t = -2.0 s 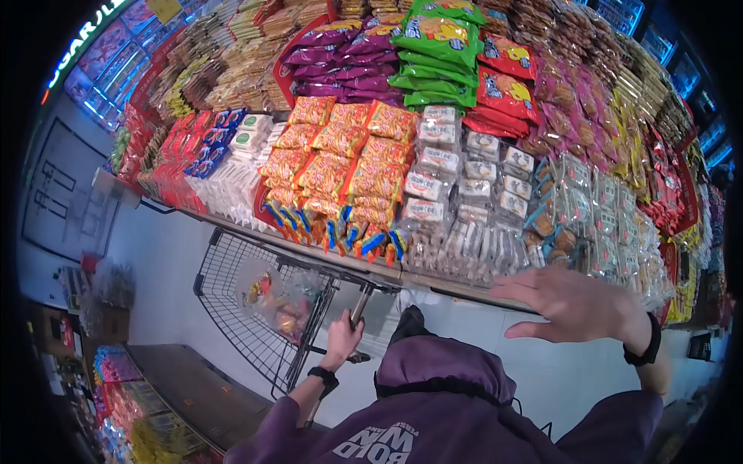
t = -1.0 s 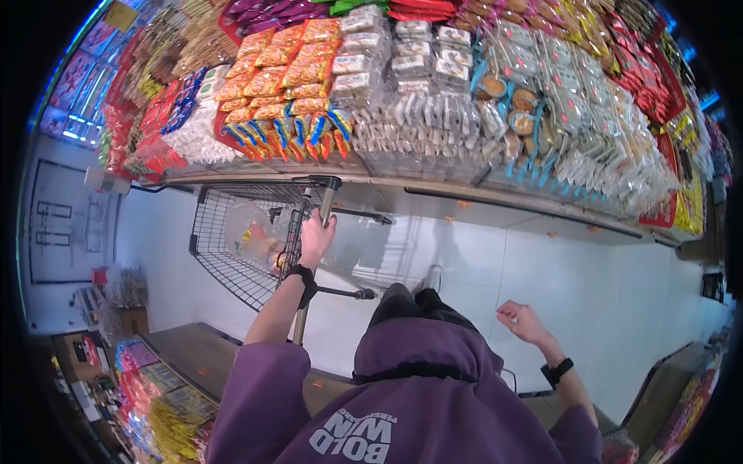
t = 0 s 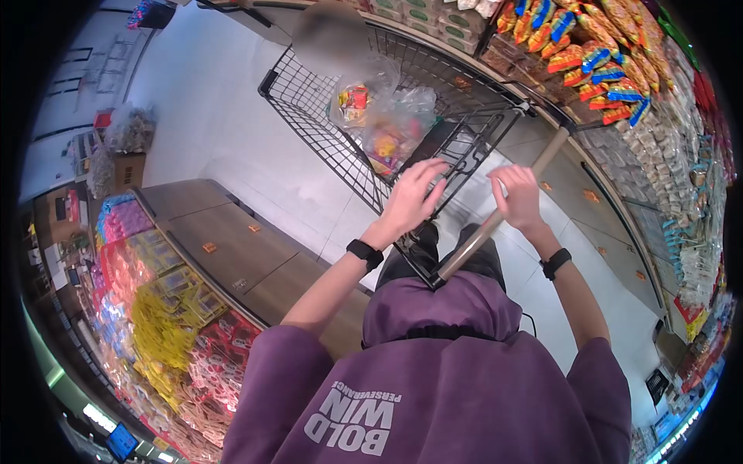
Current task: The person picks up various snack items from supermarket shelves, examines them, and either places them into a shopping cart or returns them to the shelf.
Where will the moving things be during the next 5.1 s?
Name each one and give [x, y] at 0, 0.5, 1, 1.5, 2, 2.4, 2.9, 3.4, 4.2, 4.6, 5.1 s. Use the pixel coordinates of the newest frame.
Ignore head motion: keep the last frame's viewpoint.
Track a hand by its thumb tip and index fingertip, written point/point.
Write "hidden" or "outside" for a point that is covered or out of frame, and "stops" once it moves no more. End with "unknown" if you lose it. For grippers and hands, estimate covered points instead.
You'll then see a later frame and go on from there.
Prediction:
purple noodle snack bag: hidden hidden [406, 128] [401, 138] [398, 137] [402, 135] [403, 113] [403, 92] [515, 243] [572, 239] [688, 175]
black wire shopping cart: [389, 128] [416, 116] [428, 119] [431, 123] [432, 125] [434, 129] [415, 122] [401, 121] [377, 113] stops
left hand: [444, 183]/[445, 167] [414, 127]/[412, 118] [401, 144]/[404, 136] [395, 138]/[396, 134] [388, 143]/[395, 133] [390, 140]/[392, 137] [397, 122]/[393, 110] [395, 97]/[387, 94] [492, 275]/[495, 249] [533, 264]/[540, 255] [683, 183]/[665, 174]
right hand: [497, 183]/[496, 176] [502, 200]/[502, 198] [503, 219]/[498, 207] [502, 213]/[499, 205] [503, 214]/[498, 205] [501, 212]/[498, 202] [501, 208]/[501, 204] [499, 207]/[505, 206] [574, 244]/[550, 220] [642, 269]/[607, 256] [720, 208]/[712, 205]

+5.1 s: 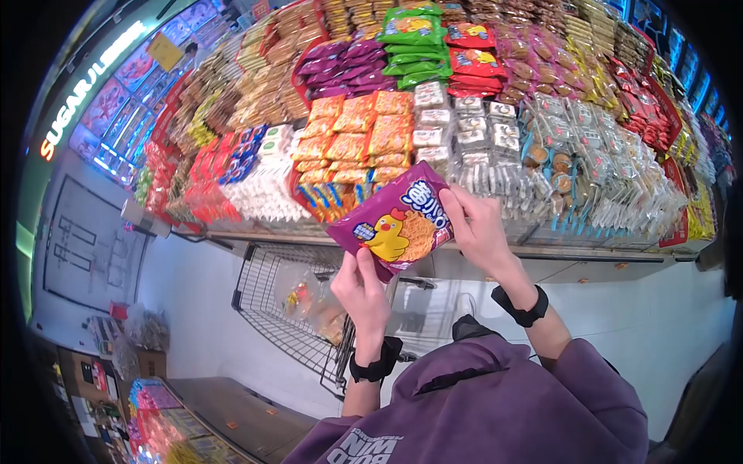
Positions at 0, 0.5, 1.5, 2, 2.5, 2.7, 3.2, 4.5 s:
purple noodle snack bag: [396, 223] [479, 150] [500, 172] [494, 173] [492, 171] [494, 168] [453, 157] [484, 136]
left hand: [361, 248]/[370, 249] [448, 172]/[450, 184] [500, 186]/[484, 167] [493, 183]/[479, 163] [487, 178]/[473, 162] [488, 177]/[474, 160] [452, 163]/[431, 149] [459, 153]/[436, 134]
right hand: [442, 197]/[445, 204] [515, 122]/[507, 130] [489, 132]/[487, 129] [515, 135]/[517, 149] [505, 125]/[504, 126] [508, 119]/[504, 119] [509, 124]/[510, 119] [497, 150]/[488, 138]

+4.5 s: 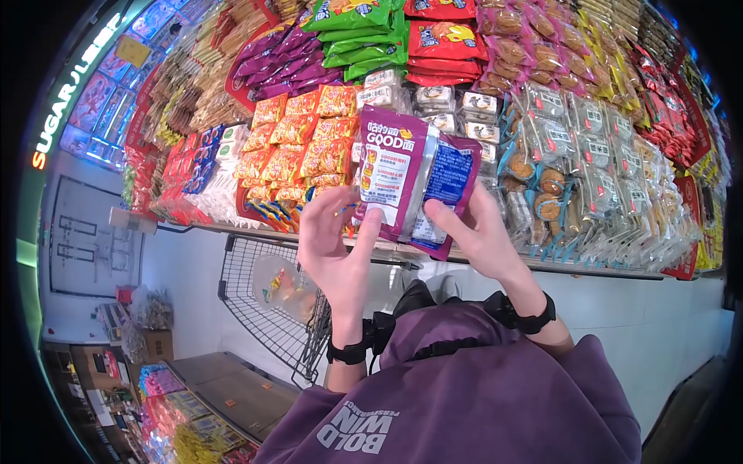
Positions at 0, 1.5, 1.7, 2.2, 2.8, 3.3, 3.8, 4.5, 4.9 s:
purple noodle snack bag: [414, 181] [381, 198] [371, 203] [375, 204] [388, 199] [385, 209] [391, 216] [412, 192] [394, 207]
left hand: [375, 210]/[341, 187] [369, 217]/[361, 195] [349, 219]/[358, 197] [372, 219]/[353, 198] [381, 216]/[363, 199] [361, 216]/[351, 194] [356, 218]/[354, 193] [406, 222]/[386, 194] [382, 220]/[367, 193]
right hand: [429, 206]/[427, 176] [411, 214]/[417, 180] [398, 246]/[399, 195] [409, 238]/[416, 183] [417, 224]/[432, 163] [424, 241]/[393, 200] [427, 246]/[411, 196] [441, 210]/[432, 197] [433, 220]/[440, 181]

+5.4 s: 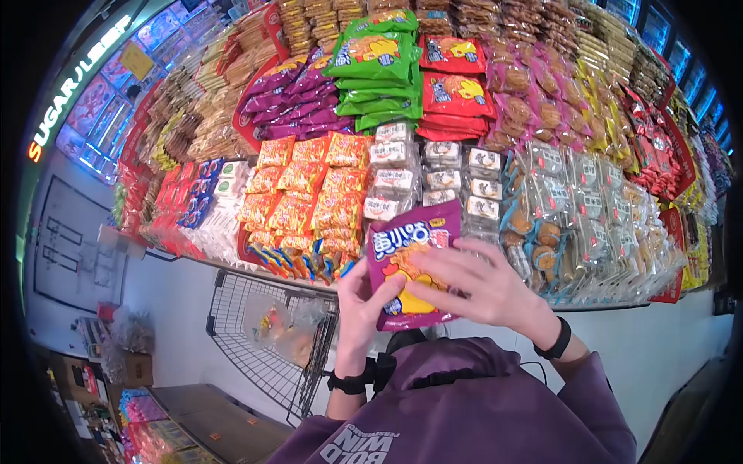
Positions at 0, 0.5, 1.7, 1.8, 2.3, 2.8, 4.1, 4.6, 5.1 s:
purple noodle snack bag: [416, 264] [318, 124] [288, 56] [291, 55] [291, 59] [264, 59] hidden hidden hidden
left hand: [399, 279]/[395, 254] [317, 251]/[338, 243] [267, 218]/[279, 215] [269, 217]/[280, 215] [272, 219]/[284, 216] [284, 242]/[293, 239] [329, 365]/[338, 374] [315, 399]/[313, 391] [291, 410]/[284, 398]
right hand: [448, 292]/[420, 279] [355, 127]/[321, 104] [313, 45]/[296, 46] [313, 47]/[299, 44] [294, 65]/[290, 54] [277, 46]/[276, 38] [375, 384]/[349, 373] [325, 371]/[330, 367] [310, 363]/[316, 364]

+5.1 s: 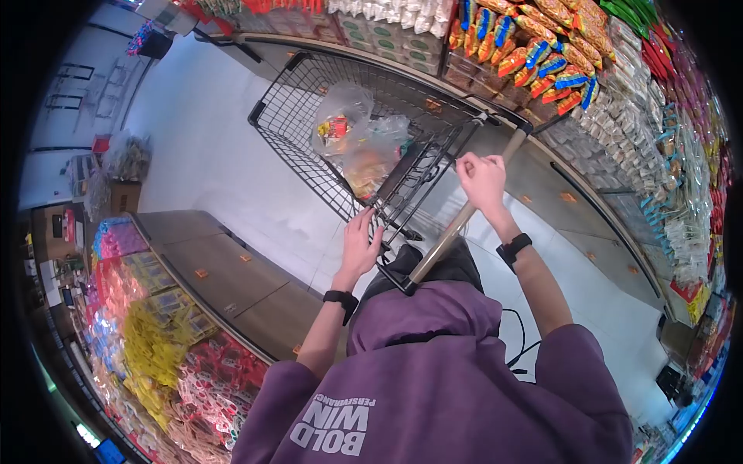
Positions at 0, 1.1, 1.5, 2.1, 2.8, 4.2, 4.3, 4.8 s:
yellow pastry in clear wrapper: hidden hidden hidden hidden [335, 123] [331, 135] [334, 135] [353, 138]
left hand: [381, 230]/[373, 211] [368, 150]/[366, 156] [329, 126]/[333, 128] [333, 137]/[339, 127] [334, 132]/[333, 133] [334, 127]/[336, 128] [343, 121]/[343, 126] [362, 115]/[364, 135]
right hand: [461, 162]/[463, 168] [458, 149]/[461, 154] [452, 157]/[455, 161] [459, 169]/[460, 172] [454, 168]/[456, 170] [446, 162]/[449, 167] [446, 162]/[449, 167] [442, 158]/[448, 164]

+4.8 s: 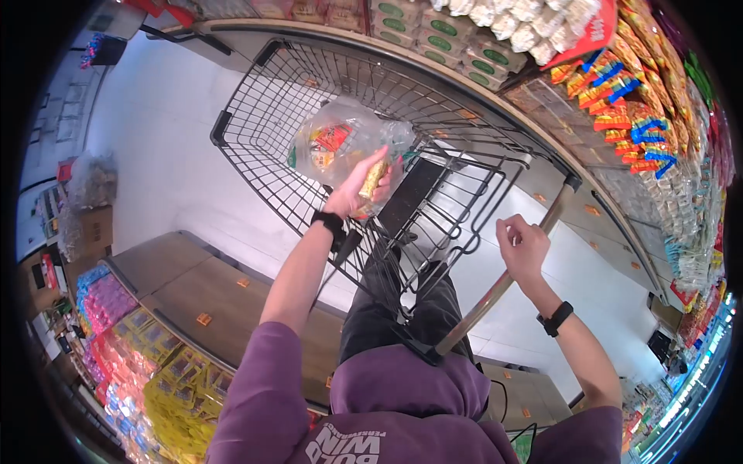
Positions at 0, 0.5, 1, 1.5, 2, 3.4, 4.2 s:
yellow pastry in clear wrapper: [373, 179] [482, 295] [525, 374] [560, 326] [623, 324] hidden hidden
left hand: [382, 145]/[387, 173] [448, 245]/[506, 277] [524, 364]/[543, 356] [571, 339]/[573, 337] [634, 340]/[641, 327] unknown
right hand: [499, 222]/[507, 230] [470, 238]/[476, 239] [484, 311]/[483, 297] [567, 320]/[533, 331] [619, 321]/[613, 308] unknown

